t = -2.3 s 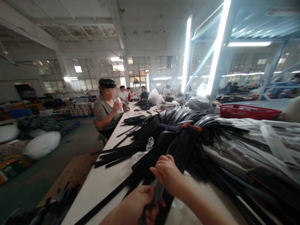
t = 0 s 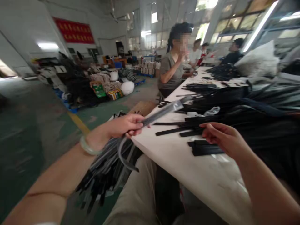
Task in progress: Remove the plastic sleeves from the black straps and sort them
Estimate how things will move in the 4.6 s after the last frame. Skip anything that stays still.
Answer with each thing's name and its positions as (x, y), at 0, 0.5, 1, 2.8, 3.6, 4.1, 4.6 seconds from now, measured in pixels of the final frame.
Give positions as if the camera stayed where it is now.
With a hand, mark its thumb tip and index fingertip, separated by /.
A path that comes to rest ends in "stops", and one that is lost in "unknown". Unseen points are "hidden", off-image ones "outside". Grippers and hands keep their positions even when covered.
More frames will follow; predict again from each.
clear plastic sleeve: hidden hidden hidden (189, 144) (188, 125) (175, 135) (177, 135)
black strap: hidden hidden hidden hidden hidden (209, 116) (220, 121)
left hand: (146, 127)/(149, 128) (117, 116)/(116, 116) unknown
right hand: (208, 126)/(203, 126) (211, 126)/(210, 128) (198, 130)/(194, 123) (194, 138)/(193, 132) (216, 125)/(213, 121) (218, 119)/(214, 119) (218, 120)/(215, 122)

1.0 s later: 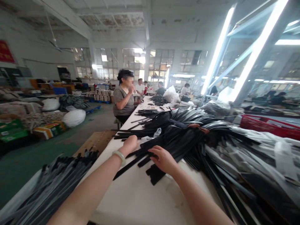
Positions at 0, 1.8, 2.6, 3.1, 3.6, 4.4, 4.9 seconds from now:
clear plastic sleeve: hidden (147, 179) (144, 156) (135, 173) (136, 174) (143, 171) (145, 169)
black strap: hidden hidden hidden (155, 144) (163, 145) (161, 156) (157, 159)
right hand: (152, 158)/(148, 152) (150, 170)/(149, 163) (164, 148)/(161, 145) (161, 145)/(159, 145) (162, 145)/(161, 147) (161, 144)/(168, 153) (158, 147)/(165, 156)

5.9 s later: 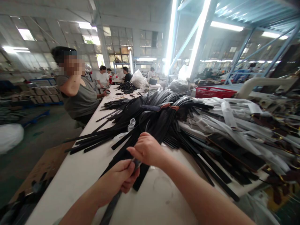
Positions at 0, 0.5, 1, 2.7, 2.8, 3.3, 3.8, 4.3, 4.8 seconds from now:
clear plastic sleeve: (115, 200) (111, 211) (113, 203) hidden hidden hidden hidden hidden hidden
black strap: (135, 164) (133, 167) (122, 185) hidden hidden hidden hidden hidden hidden
clear plastic sleeve: hidden hidden hidden hidden hidden hidden (127, 132) (117, 170) (114, 162)
right hand: (132, 143)/(144, 151) (138, 136)/(147, 147) (127, 149)/(138, 157) (128, 162)/(122, 163) (129, 161)/(125, 160) (133, 150)/(130, 146) (130, 151)/(128, 138) (136, 154)/(132, 157) (150, 136)/(145, 132)

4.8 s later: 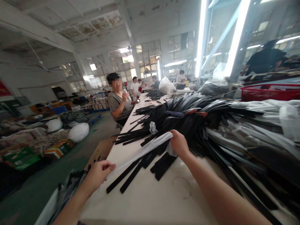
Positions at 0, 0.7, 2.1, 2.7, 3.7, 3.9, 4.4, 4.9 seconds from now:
clear plastic sleeve: (143, 152) (152, 160) (144, 157) (151, 156) (143, 166) (141, 165) (142, 165) (144, 165)
black strap: hidden hidden hidden hidden (161, 151) (159, 152) (160, 145) (161, 144)
clear plastic sleeve: hidden hidden (160, 151) (163, 167) stops
left hand: (119, 164)/(114, 172) (161, 148)/(157, 151) (149, 140)/(149, 142) (149, 141)/(146, 145) (148, 142)/(146, 144) (148, 143)/(146, 146) (149, 145)/(146, 146) (151, 145)/(147, 146)
right hand: (173, 138)/(168, 134) (163, 146)/(154, 139) (167, 133)/(166, 135) (169, 143)/(169, 140) (163, 151)/(162, 149) (162, 152)/(160, 152) (163, 146)/(160, 145) (163, 145)/(163, 145)

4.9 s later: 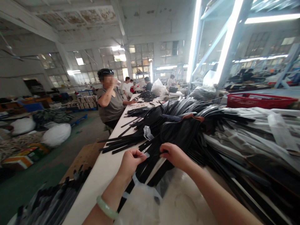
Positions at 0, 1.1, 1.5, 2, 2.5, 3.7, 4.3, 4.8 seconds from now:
clear plastic sleeve: (140, 184) (144, 187) (132, 185) (133, 193) (131, 189) (149, 164) (134, 198) (130, 177)
black strap: (158, 154) (157, 156) (149, 154) (148, 158) (150, 156) (155, 162) (151, 179) (144, 168)
left hand: (149, 157)/(143, 158) (148, 161)/(148, 166) (137, 159)/(140, 162) (145, 160)/(144, 170) (147, 158)/(145, 168) unknown
right hand: (161, 155)/(161, 155) (160, 154)/(160, 154) (153, 153)/(155, 157) (149, 162)/(149, 163) (153, 155)/(152, 159) (154, 159)/(153, 165) (158, 166)/(154, 168) (154, 165)/(153, 169)

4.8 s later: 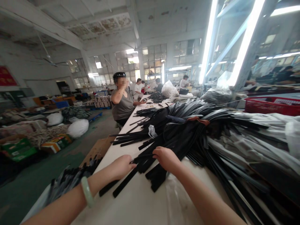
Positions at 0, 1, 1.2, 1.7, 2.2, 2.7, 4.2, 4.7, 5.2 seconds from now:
clear plastic sleeve: (134, 164) (117, 171) (103, 169) (101, 173) (105, 168) (104, 171) hidden hidden hidden
black strap: (145, 159) (141, 156) (127, 157) (116, 167) (118, 161) (115, 165) hidden hidden hidden
clear plastic sleeve: (172, 191) (172, 191) hidden hidden hidden hidden (167, 166) (153, 159) (146, 163)
left hand: (137, 165)/(132, 168) (134, 162)/(129, 163) (128, 160)/(123, 162) (121, 163)/(124, 163) (120, 161)/(123, 161) (121, 165)/(122, 162) (165, 170)/(165, 172) (150, 153)/(153, 157) (146, 149)/(147, 145)
right hand: (154, 157)/(153, 161) (154, 152)/(151, 150) (157, 152)/(155, 152) (160, 153)/(152, 148) (158, 153)/(152, 146) (152, 156)/(146, 154) (167, 137)/(157, 141) (151, 146)/(151, 148) (151, 151)/(153, 156)

